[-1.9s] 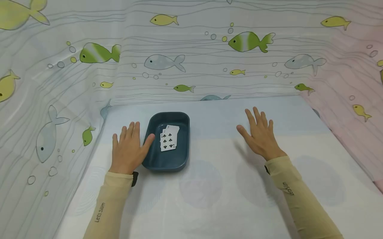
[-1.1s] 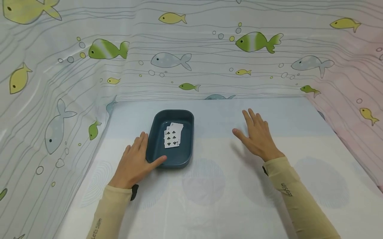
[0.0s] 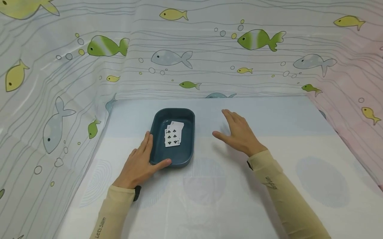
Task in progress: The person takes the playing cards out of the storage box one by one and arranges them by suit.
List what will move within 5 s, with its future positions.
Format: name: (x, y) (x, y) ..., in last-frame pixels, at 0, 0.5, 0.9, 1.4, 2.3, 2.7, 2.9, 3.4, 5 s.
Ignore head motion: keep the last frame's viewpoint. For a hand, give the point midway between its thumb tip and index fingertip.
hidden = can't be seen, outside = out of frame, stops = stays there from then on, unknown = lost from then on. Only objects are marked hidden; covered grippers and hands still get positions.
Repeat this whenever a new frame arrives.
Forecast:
right hand: (215, 122) (192, 123) (176, 123) (166, 126) (165, 135) stops

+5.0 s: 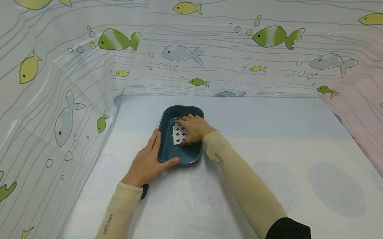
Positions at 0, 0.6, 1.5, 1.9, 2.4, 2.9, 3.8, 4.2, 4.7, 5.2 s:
six of clubs playing card: (180, 135) (179, 134) (180, 135) (180, 135) (180, 135) (179, 134) (180, 131) (183, 126) (192, 122) (207, 117)
right hand: (173, 133) (172, 133) (172, 133) (173, 133) (175, 134) (174, 133) (174, 131) (177, 125) (187, 121) (202, 117)

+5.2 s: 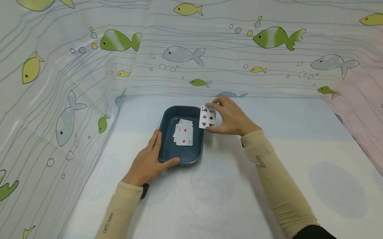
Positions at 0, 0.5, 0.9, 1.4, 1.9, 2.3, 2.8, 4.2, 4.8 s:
six of clubs playing card: (208, 118) (218, 119) (221, 125) (222, 131) (223, 132) (222, 133) (224, 130) stops
right hand: (202, 117) (213, 120) (217, 126) (217, 131) (218, 133) (218, 132) (216, 121) (177, 121) (178, 133)

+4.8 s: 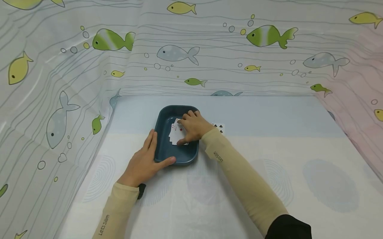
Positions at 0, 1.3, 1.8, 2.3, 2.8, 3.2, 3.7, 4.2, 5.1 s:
two of diamonds playing card: (180, 135) (180, 135) (179, 133) (178, 130) (179, 126) (183, 122) (194, 121) (209, 120) (232, 125)
right hand: (174, 133) (173, 134) (173, 133) (172, 129) (172, 125) (177, 122) (188, 121) (203, 121) (227, 126)

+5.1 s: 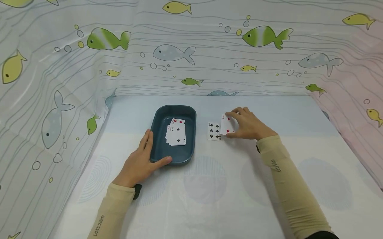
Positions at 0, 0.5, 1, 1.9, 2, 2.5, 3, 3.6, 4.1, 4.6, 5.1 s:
two of diamonds playing card: (228, 125) (232, 130) stops
right hand: (223, 125) (228, 129) (229, 132) (229, 132) (229, 132) (229, 132) (223, 126) (217, 121) (206, 116) (188, 116) (173, 128)

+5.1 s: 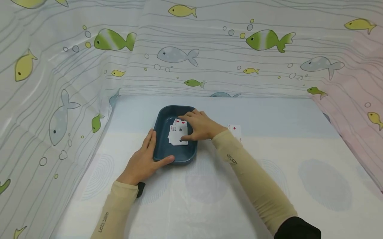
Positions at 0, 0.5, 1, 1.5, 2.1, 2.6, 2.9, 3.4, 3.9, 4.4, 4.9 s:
two of spades playing card: (181, 135) (181, 135) (181, 135) (180, 135) (180, 134) (180, 133) (179, 133) (179, 130) (185, 123) (204, 120) (228, 122)
right hand: (176, 128) (175, 133) (173, 134) (173, 134) (173, 133) (173, 132) (172, 132) (173, 129) (179, 122) (198, 120) (223, 122)

